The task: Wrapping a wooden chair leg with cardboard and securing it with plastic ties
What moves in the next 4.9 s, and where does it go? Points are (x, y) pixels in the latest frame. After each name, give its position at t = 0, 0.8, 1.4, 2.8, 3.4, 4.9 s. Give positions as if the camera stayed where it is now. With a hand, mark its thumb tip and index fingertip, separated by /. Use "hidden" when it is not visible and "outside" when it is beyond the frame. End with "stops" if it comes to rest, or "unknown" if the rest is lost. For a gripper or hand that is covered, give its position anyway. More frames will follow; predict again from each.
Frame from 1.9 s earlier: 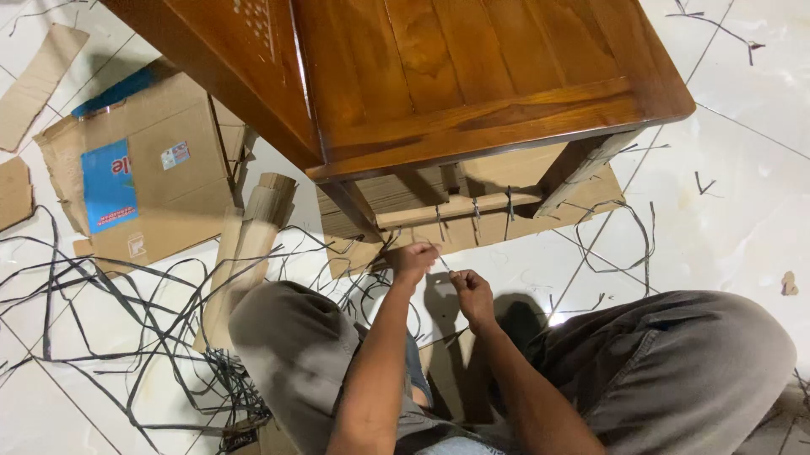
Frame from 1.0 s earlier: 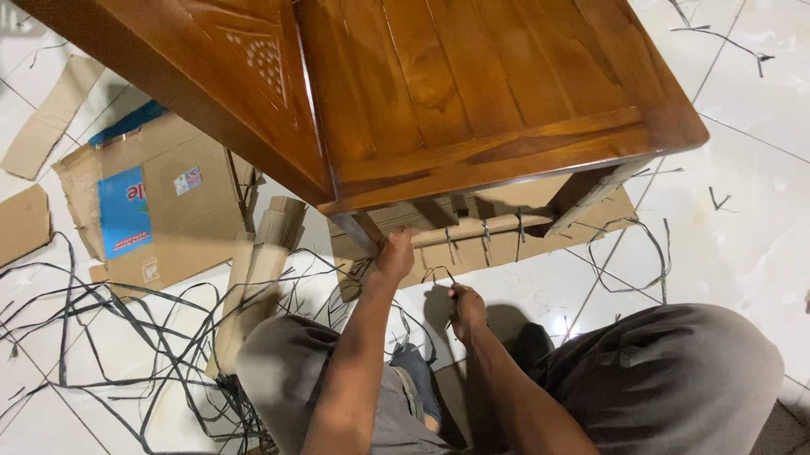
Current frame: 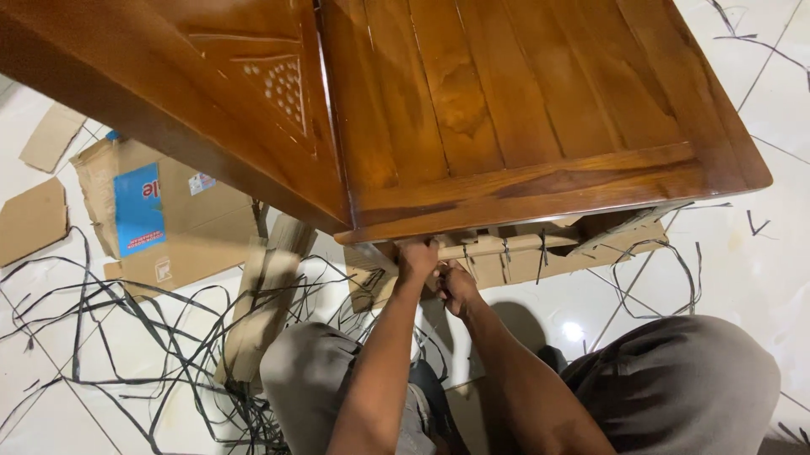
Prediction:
short black plastic tie: (439, 268) (424, 268) (413, 262) hidden hidden (413, 258)
left hand: (432, 242)/(426, 250) (415, 248)/(416, 242) (403, 256)/(404, 245) (416, 261)/(417, 257) (416, 259)/(418, 258) (410, 270)/(412, 271)
right hand: (443, 268)/(437, 262) (421, 283)/(419, 275) (421, 275)/(424, 273) (441, 232)/(440, 244) (416, 270)/(410, 267) (415, 281)/(414, 287)

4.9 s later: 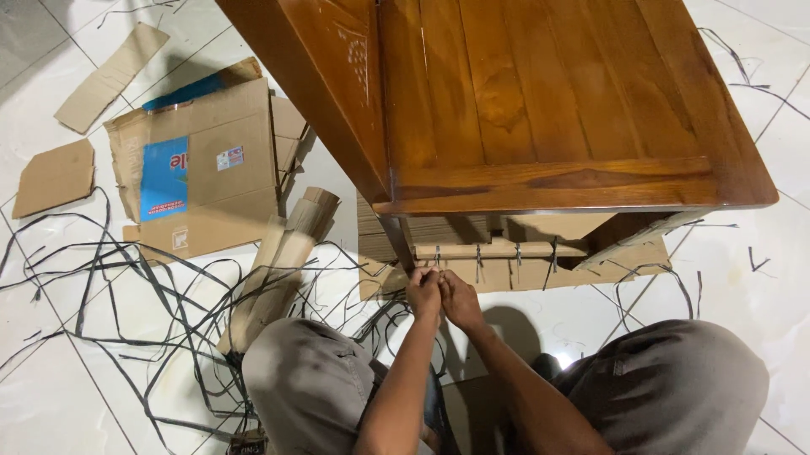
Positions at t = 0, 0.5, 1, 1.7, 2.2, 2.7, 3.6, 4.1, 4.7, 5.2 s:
left hand: (433, 270)/(435, 271) (437, 272)/(436, 270) (438, 275)/(440, 272) (437, 286)/(441, 284) (433, 268)/(438, 269) (435, 254)/(438, 258) (438, 252)/(435, 254) stops
right hand: (440, 279)/(437, 286) (442, 281)/(442, 285) (439, 261)/(442, 270) (447, 252)/(448, 260) (443, 262)/(439, 258) stops

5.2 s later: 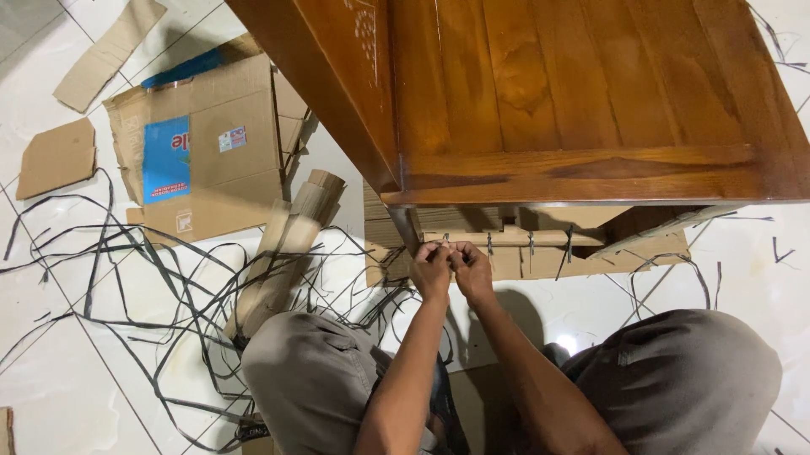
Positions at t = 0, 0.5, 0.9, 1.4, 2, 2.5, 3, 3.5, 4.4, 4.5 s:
short black plastic tie: (447, 241) (446, 252) (447, 257) (450, 257) (446, 249) stops
right hand: (452, 251)/(447, 249) (449, 254)/(452, 263) (449, 267)/(446, 268) (457, 260)/(455, 261) (448, 256)/(446, 251) (450, 250)/(447, 252) stops

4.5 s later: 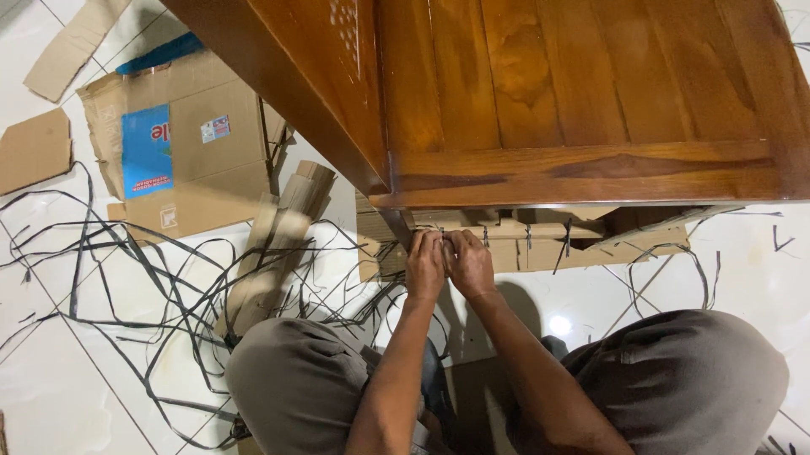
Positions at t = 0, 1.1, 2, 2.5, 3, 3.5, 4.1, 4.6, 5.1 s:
right hand: (447, 244)/(446, 241) (446, 245)/(446, 244) (447, 243)/(446, 243) (446, 245)/(445, 245) (447, 245)/(447, 247) (449, 246)/(453, 251) (448, 251)/(452, 256) stops

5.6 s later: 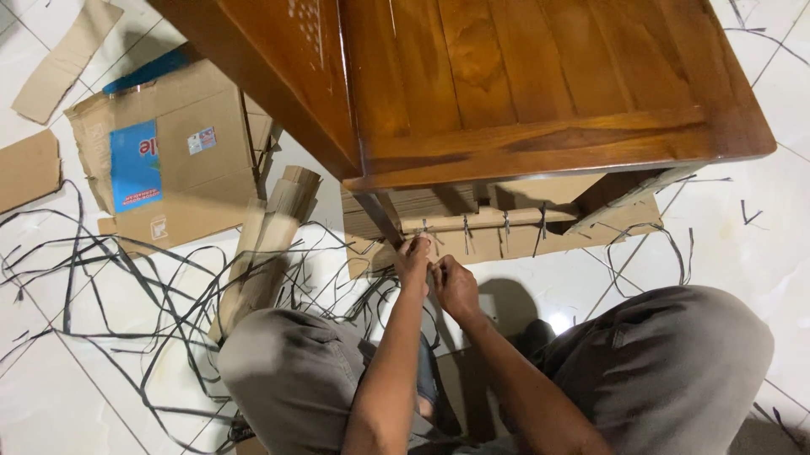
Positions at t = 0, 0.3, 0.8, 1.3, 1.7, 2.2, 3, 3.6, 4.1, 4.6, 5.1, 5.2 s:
wooden chair: (471, 99) (471, 99) (471, 99) (471, 99) (471, 99) (505, 84) (512, 73) (580, 61) (576, 59) (582, 64) (578, 46) (573, 47)
short black plastic tie: (427, 231) (521, 213) stops
long black plastic strand: (361, 253) (361, 253) (392, 280) (386, 278) (478, 239) stops
left hand: (426, 232)/(415, 238) (425, 275)/(418, 273) (416, 295)/(409, 287) (400, 287)/(392, 294) (316, 166)/(315, 160) (343, 138)/(347, 134) (363, 139)/(386, 138) (450, 140)/(471, 145) (457, 134)/(471, 145) (458, 165)/(474, 167) (470, 275)/(466, 237) (461, 281)/(465, 249)
right hand: (434, 268)/(440, 270) (450, 287)/(457, 289) (453, 299)/(456, 301) (454, 281)/(458, 285) (585, 179)/(578, 197) (651, 155)/(609, 166) (681, 101)/(653, 128) (790, 51)/(753, 84) (565, 143)/(524, 186) (552, 132)/(529, 188) (552, 120)/(525, 177) (552, 111)/(527, 168)

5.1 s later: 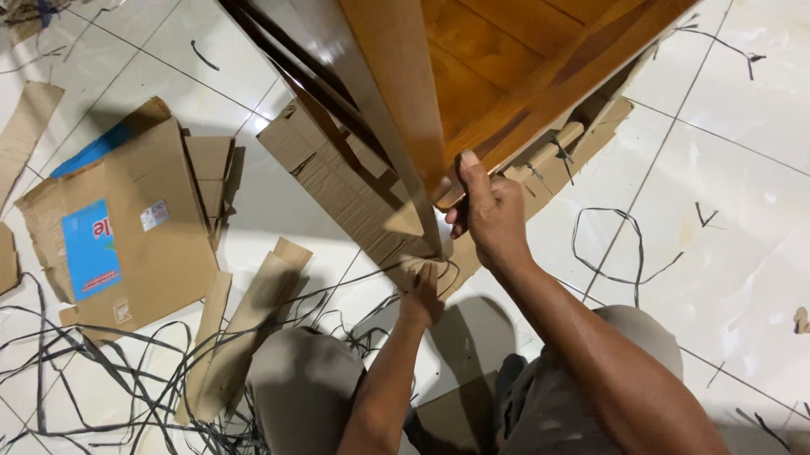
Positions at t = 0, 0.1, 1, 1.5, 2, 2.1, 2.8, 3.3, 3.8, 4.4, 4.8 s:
wooden chair: (478, 88) (474, 89) (474, 122) (451, 134) stops
long black plastic strand: (424, 259) (424, 259) (407, 328) (393, 394) (351, 377) (344, 379) (328, 376) (361, 395) (364, 387) (347, 348) (342, 348)
left hand: (444, 300)/(436, 264) (437, 308)/(436, 276) (400, 318)/(400, 313) (414, 313)/(416, 306) (360, 315)/(362, 315) (348, 321)/(349, 322) (382, 292)/(375, 283) (430, 288)/(438, 284) (439, 290)/(440, 280) (363, 273)/(362, 268) (353, 273)/(354, 265)
right hand: (468, 154)/(456, 208) (467, 147)/(456, 200) (483, 166)/(456, 206) (428, 313)/(436, 277) (469, 282)/(456, 290) (482, 275)/(467, 285) (484, 277)/(466, 275) (442, 307)/(437, 314) (442, 307)/(436, 317) (466, 317)/(451, 328) (513, 295)/(501, 313)

